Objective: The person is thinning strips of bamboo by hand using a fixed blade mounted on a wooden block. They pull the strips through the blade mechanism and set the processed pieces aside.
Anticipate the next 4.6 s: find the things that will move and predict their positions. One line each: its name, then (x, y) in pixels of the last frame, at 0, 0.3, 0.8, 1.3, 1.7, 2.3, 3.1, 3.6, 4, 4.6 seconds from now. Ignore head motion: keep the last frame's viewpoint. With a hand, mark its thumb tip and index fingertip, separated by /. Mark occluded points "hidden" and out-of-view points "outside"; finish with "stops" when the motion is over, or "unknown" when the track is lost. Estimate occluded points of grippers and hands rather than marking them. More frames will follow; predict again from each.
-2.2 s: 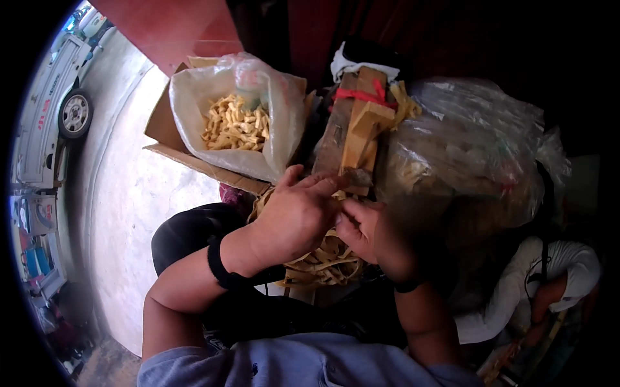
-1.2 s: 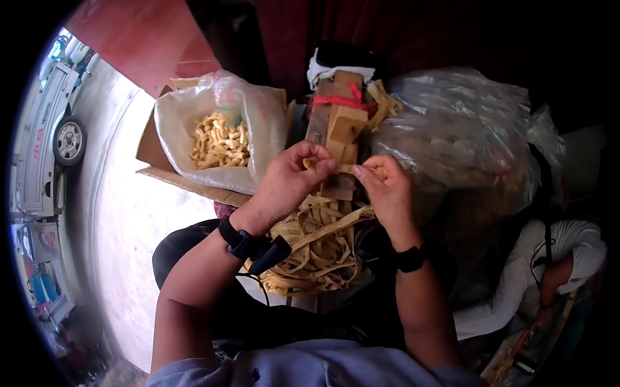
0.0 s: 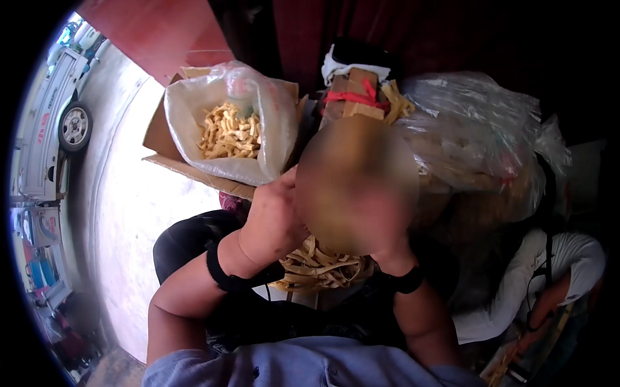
long pale yellow strip: (334, 248) (333, 232) (330, 207) (356, 177) (364, 187) (346, 222) (335, 206) (353, 179) (361, 167) (346, 211)
bunch of knotted yellow strip pieces: hidden hidden (251, 153) (309, 164) (298, 158) (288, 167) (267, 185) (299, 168) (306, 162) hidden
left hand: (316, 210)/(328, 199) (306, 227)/(317, 218) (282, 150)/(293, 160) (338, 165)/(334, 165) (323, 152)/(320, 165) (337, 235)/(344, 215) (318, 181)/(317, 189) (331, 168)/(330, 168) (327, 157)/(329, 159) (325, 225)/(348, 202)
right hand: (344, 208)/(338, 198) (332, 212)/(336, 216) (355, 200)/(340, 221) (371, 175)/(374, 176) (353, 173)/(369, 171) (342, 219)/(335, 223) (359, 202)/(348, 233) (367, 177)/(370, 182) (356, 172)/(369, 172) (346, 209)/(340, 212)

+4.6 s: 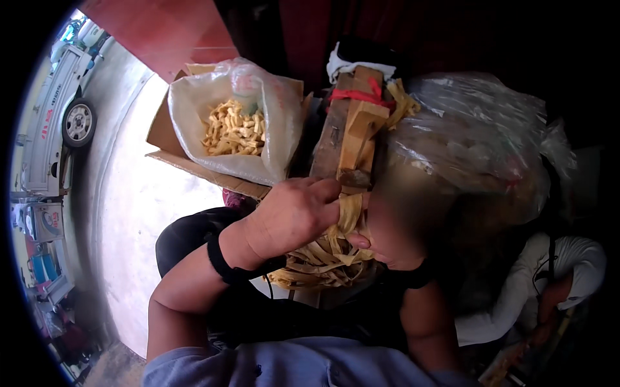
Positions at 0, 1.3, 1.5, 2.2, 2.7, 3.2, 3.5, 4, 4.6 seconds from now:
long pale yellow strip: (350, 211) (333, 194) (348, 204) (350, 218) (352, 227) (334, 211) (337, 224) (342, 202) (380, 179)
bunch of knotted yellow strip pieces: hidden (298, 189) (301, 185) (309, 170) (309, 186) (308, 205) (308, 218) (300, 184) (311, 159)
left hand: (328, 225)/(352, 202) (331, 196)/(329, 191) (329, 193)/(329, 188) (335, 168)/(333, 177) (336, 240)/(355, 220) (314, 220)/(332, 207) (327, 209)/(330, 206) (333, 202)/(330, 194) (332, 161)/(336, 151)
right hand: (350, 209)/(344, 212) (351, 209)/(345, 233) (360, 201)/(356, 210) (354, 188)/(358, 182) (357, 217)/(349, 213) (344, 212)/(343, 210) (344, 207)/(339, 227) (347, 209)/(342, 223) (370, 160)/(381, 162)

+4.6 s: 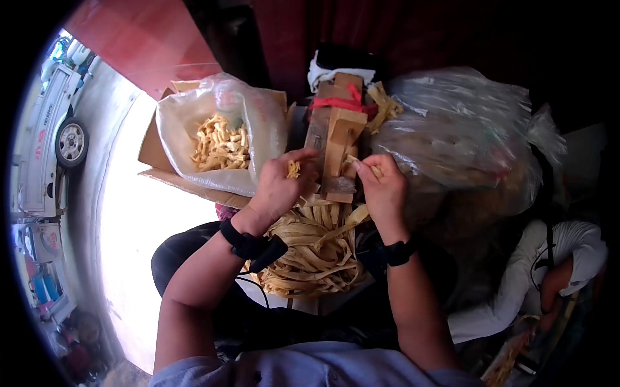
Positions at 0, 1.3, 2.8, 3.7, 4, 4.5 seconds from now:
long pale yellow strip: (364, 184) (320, 218) (363, 189) (323, 231) (322, 222) (316, 222)
bunch of knotted yellow strip pieces: (294, 169) (311, 233) (303, 159) (311, 210) (314, 230) (240, 218)
left hand: (314, 170)/(318, 159) (303, 237)/(318, 219) (320, 163)/(315, 167) (309, 241)/(322, 218) (322, 236)/(319, 219) (292, 221)/(298, 225)
right hand: (353, 166)/(363, 166) (326, 218)/(325, 221) (353, 163)/(365, 164) (332, 217)/(322, 218) (328, 216)/(325, 220) (343, 235)/(334, 250)

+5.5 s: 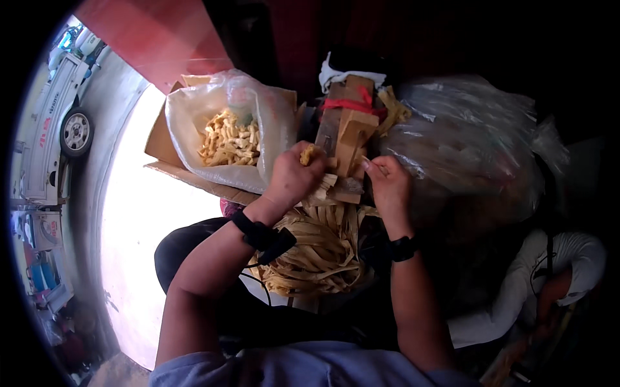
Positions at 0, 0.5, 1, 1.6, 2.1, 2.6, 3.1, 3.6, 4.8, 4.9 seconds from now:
long pale yellow strip: (368, 174) (332, 190) (344, 257) (335, 207) (337, 226) (319, 209) (350, 192) (361, 171) (328, 211) (325, 211)
left hand: (324, 157)/(320, 158) (282, 150)/(279, 135) (340, 269)/(344, 260) (318, 220)/(321, 214) (327, 224)/(333, 221) (296, 182)/(304, 182) (325, 182)/(321, 182) (316, 164)/(315, 165) (313, 223)/(318, 217) (314, 226)/(322, 218)
right hand: (365, 163)/(371, 165) (335, 196)/(341, 192) (352, 203)/(349, 204) (350, 201)/(344, 201) (341, 210)/(332, 227) (349, 215)/(338, 241) (363, 188)/(362, 195) (362, 172)/(369, 174) (344, 205)/(336, 204) (331, 214)/(329, 210)

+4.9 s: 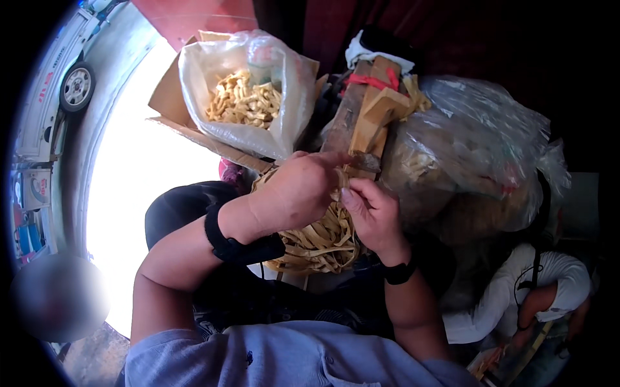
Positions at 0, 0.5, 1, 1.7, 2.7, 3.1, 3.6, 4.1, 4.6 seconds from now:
long pale yellow strip: (342, 184) (343, 180) (355, 189) (374, 183) (348, 205) (337, 191) (347, 180) (367, 171) (393, 133)
bunch of knotted yellow strip pieces: hidden (291, 147) (321, 163) (340, 195) hidden hidden (292, 146) (318, 154) (312, 124)
left hand: (328, 198)/(338, 191) (331, 151)/(337, 147) (344, 174)/(345, 169) (364, 189)/(353, 205) (346, 206)/(354, 190) (323, 205)/(332, 193) (334, 153)/(333, 152) (355, 159)/(350, 158) (340, 130)/(339, 138)
right hand: (349, 187)/(345, 184) (368, 190)/(355, 225) (374, 186)/(366, 211) (378, 180)/(391, 162) (355, 188)/(342, 188) (338, 201)/(343, 200) (376, 191)/(351, 223) (381, 174)/(374, 182) (395, 141)/(395, 134)

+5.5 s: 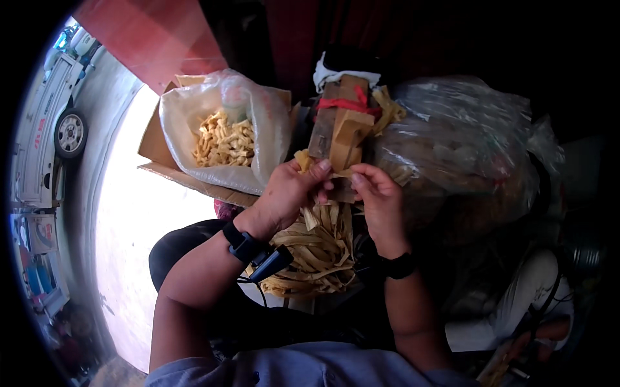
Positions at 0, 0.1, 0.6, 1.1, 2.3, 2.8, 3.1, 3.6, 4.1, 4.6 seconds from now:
bunch of knotted yellow strip pieces: (304, 164) (307, 161) (320, 154) (301, 169) hidden (304, 204) (312, 193) (325, 177) (337, 162) hidden
short pale yellow strip: hidden hidden hidden hidden (337, 197) (346, 189) (345, 178) (345, 172) hidden hidden
left hand: (326, 161)/(329, 171) (329, 158)/(330, 167) (335, 159)/(330, 159) (312, 166)/(322, 163) (332, 209)/(330, 176) (333, 190)/(335, 182) (333, 178)/(333, 174) (334, 169)/(329, 165) (330, 154)/(335, 165) (351, 203)/(356, 192)
right hand: (355, 175)/(354, 169) (353, 172)/(355, 167) (350, 169)/(353, 165) (386, 155)/(393, 138) (349, 188)/(345, 183) (354, 184)/(352, 180) (354, 173)/(353, 169) (349, 171)/(348, 170) (390, 148)/(393, 143) (357, 190)/(340, 163)

